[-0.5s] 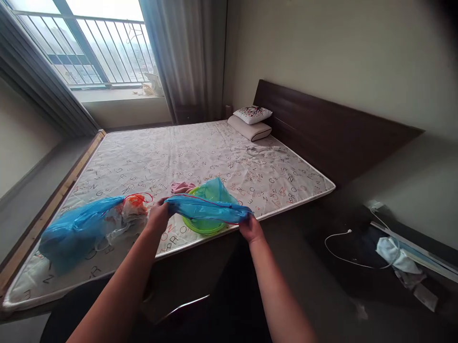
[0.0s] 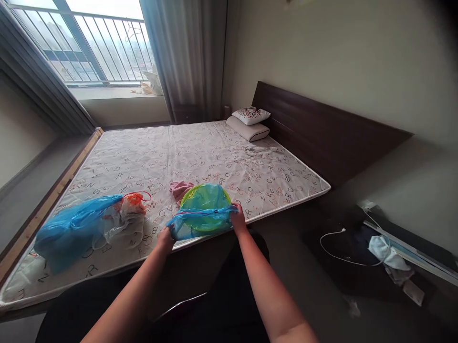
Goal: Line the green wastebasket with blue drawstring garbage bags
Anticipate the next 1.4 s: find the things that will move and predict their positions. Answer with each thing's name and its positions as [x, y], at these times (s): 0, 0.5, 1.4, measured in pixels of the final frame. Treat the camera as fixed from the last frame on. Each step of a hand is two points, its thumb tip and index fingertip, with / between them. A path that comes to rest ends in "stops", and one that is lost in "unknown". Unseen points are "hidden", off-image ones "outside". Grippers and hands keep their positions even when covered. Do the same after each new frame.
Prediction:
blue drawstring garbage bag: [204, 217] [178, 236] [175, 238]
green plastic wastebasket: [206, 210] [176, 232] [155, 238]
right hand: [231, 209]/[232, 205] [206, 225]/[207, 217] [189, 210]/[187, 209]

